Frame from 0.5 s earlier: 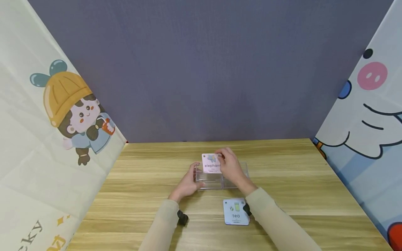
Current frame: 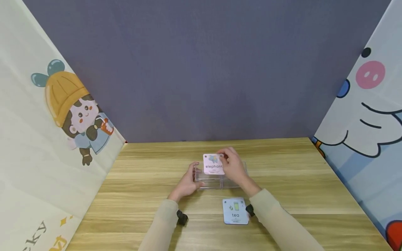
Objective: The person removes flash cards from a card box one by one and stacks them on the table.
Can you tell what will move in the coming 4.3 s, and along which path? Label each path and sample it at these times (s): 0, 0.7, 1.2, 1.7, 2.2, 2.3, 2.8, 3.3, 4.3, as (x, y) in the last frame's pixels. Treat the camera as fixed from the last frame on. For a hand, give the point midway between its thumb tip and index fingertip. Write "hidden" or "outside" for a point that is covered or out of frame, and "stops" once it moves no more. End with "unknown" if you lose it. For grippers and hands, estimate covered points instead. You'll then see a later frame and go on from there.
pink elephant flash card: (214, 164) (217, 164) (219, 164) (222, 164) (225, 168) (225, 168) (228, 171) (230, 175) (238, 179)
right hand: (221, 157) (224, 157) (227, 156) (231, 157) (233, 160) (234, 160) (237, 164) (240, 168) (246, 170)

